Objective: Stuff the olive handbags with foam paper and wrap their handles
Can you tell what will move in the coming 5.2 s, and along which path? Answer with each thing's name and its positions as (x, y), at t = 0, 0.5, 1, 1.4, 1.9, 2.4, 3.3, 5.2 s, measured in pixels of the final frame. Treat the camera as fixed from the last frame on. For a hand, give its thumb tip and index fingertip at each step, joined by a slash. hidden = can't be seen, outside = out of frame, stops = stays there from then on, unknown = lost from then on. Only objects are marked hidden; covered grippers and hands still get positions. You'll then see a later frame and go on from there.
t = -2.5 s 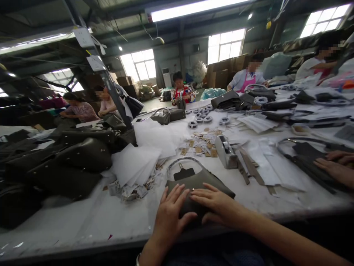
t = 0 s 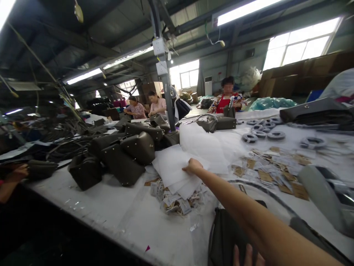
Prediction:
olive handbag: (277, 257) (280, 259) (261, 256) (260, 258) (268, 260) (269, 254) stops
white foam sheet: (176, 166) (200, 150) (234, 199) (273, 256) (266, 252) (269, 247) (276, 255) (272, 254)
right hand: (184, 165)/(188, 163) (230, 167)/(220, 170) unknown

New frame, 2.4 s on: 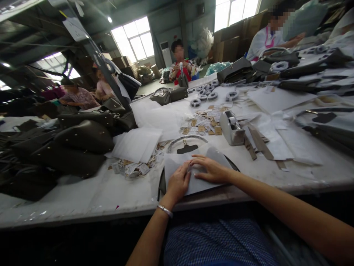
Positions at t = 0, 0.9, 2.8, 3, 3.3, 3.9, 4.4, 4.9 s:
white foam sheet: (195, 170) (196, 172) (197, 169) (196, 167) (192, 161) (193, 166) (192, 167) (192, 170)
left hand: (189, 174)/(191, 163) (193, 177)/(195, 168) (188, 176)/(190, 173) unknown
right hand: (196, 179)/(189, 169) (199, 178)/(196, 179) (205, 172)/(196, 169) (205, 166)/(197, 163) (200, 153)/(198, 155) (200, 156)/(202, 161) (198, 157)/(203, 162) (197, 162)/(204, 166)

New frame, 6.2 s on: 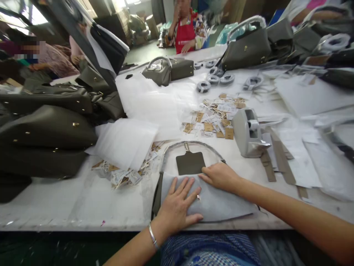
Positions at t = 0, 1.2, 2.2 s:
white foam sheet: (205, 198) (202, 204) (196, 202)
left hand: (202, 219)/(201, 190) (200, 222)/(198, 203) (196, 221)/(206, 219)
right hand: (201, 175)/(208, 176) (206, 200)/(195, 196) (197, 197)/(197, 196)

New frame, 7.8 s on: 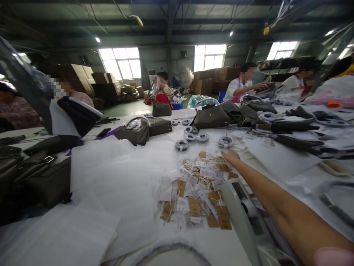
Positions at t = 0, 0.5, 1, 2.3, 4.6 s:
folded white foam strip: hidden hidden (242, 248) outside hidden

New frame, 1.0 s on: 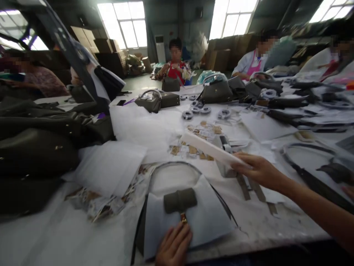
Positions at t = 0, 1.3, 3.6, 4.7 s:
olive handbag: (184, 216) (183, 222) hidden (184, 225)
white foam sheet: (187, 219) (183, 226) hidden (183, 224)
folded white foam strip: (213, 151) (185, 224) hidden (190, 222)
right hand: (233, 167)/(226, 163) (200, 230)/(183, 228) outside outside

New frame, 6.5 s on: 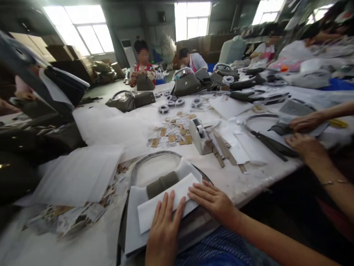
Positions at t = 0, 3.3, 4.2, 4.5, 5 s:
olive handbag: (167, 207) hidden (156, 198) (152, 197) (151, 195)
white foam sheet: (166, 211) hidden (143, 203) (138, 199) (135, 199)
folded white foam strip: (168, 202) hidden (142, 203) (139, 199) (135, 201)
rolled white paper tube: hidden hidden (176, 190) (173, 187) (168, 187)
clear plastic bag: hidden (243, 221) (216, 230) (210, 219) (210, 219)
right hand: (201, 200)/(188, 195) (223, 208)/(216, 209) (209, 193)/(204, 193) (198, 178)/(200, 168) (184, 166)/(183, 152)

